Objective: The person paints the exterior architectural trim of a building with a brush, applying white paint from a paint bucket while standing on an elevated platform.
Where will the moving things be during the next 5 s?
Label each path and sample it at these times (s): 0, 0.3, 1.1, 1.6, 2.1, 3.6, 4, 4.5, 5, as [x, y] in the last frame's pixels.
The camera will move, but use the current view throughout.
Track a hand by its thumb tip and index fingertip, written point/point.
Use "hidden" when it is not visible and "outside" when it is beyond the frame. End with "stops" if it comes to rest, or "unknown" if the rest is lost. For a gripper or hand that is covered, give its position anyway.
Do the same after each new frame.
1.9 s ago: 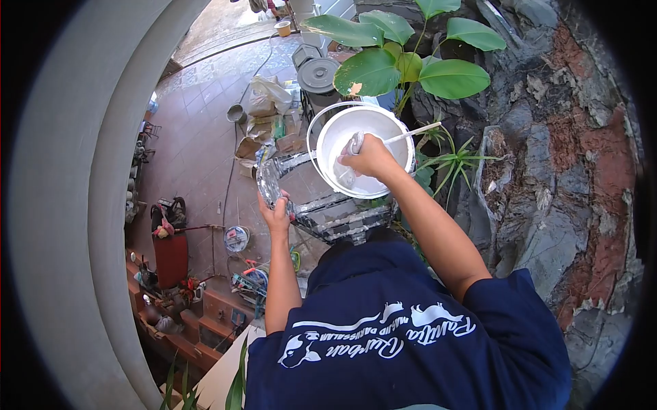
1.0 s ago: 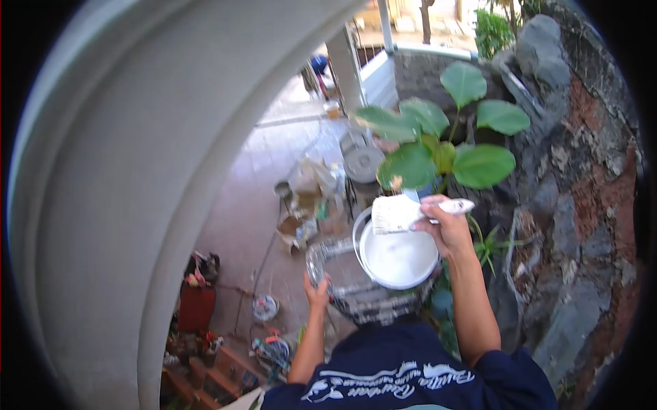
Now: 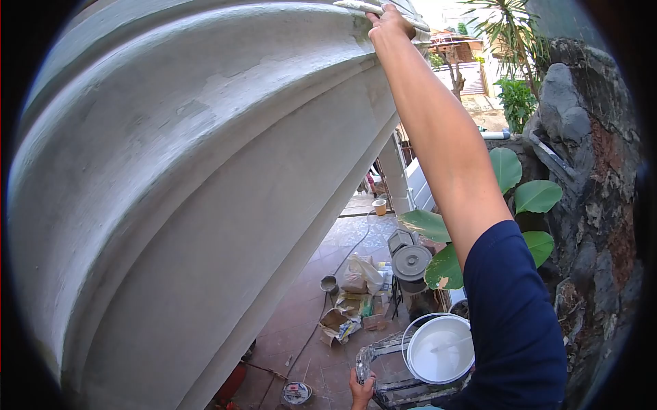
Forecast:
white paintbrush: [380, 12] [372, 8] [246, 1] [212, 4] [353, 3] outside outside hidden outside
right hand: [387, 6]/[387, 11] [374, 0]/[379, 5] outside outside outside outside outside unknown

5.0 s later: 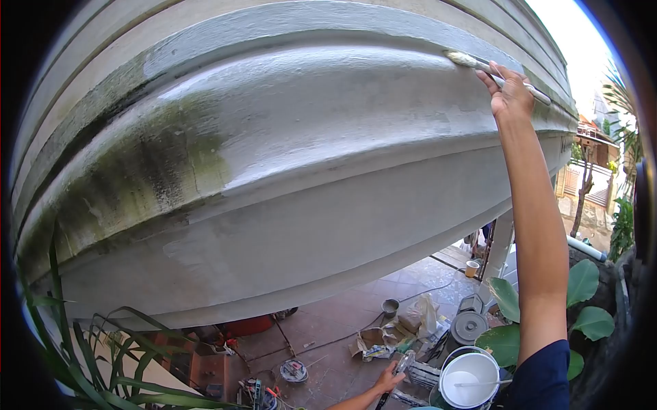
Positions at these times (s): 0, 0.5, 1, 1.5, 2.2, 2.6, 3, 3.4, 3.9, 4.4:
white paintbrush: [493, 72] [207, 67] [478, 59] [206, 67] [419, 32] [353, 16] [419, 65] [455, 63] [288, 61] [424, 54]
right hand: [487, 60]/[504, 67] [182, 85]/[206, 57] [470, 47]/[488, 51] [177, 77]/[176, 85] [398, 31]/[394, 29] [338, 20]/[334, 8] [422, 76]/[414, 68] [454, 68]/[451, 66] [297, 59]/[276, 73] [425, 58]/[422, 58]

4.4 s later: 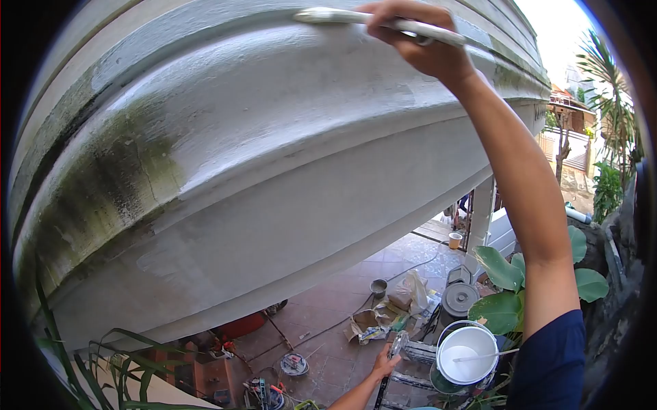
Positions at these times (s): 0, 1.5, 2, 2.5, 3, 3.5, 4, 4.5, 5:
white paintbrush: [375, 22] [429, 71] [516, 76] [447, 91] [498, 99] [363, 142] [428, 89] [385, 113] [511, 194]
right hand: [377, 26]/[373, 27] [422, 77]/[425, 72] [507, 68]/[510, 68] [436, 96]/[442, 92] [493, 96]/[494, 94] [344, 151]/[353, 141] [423, 92]/[423, 83] [378, 112]/[385, 107] [506, 195]/[509, 193]

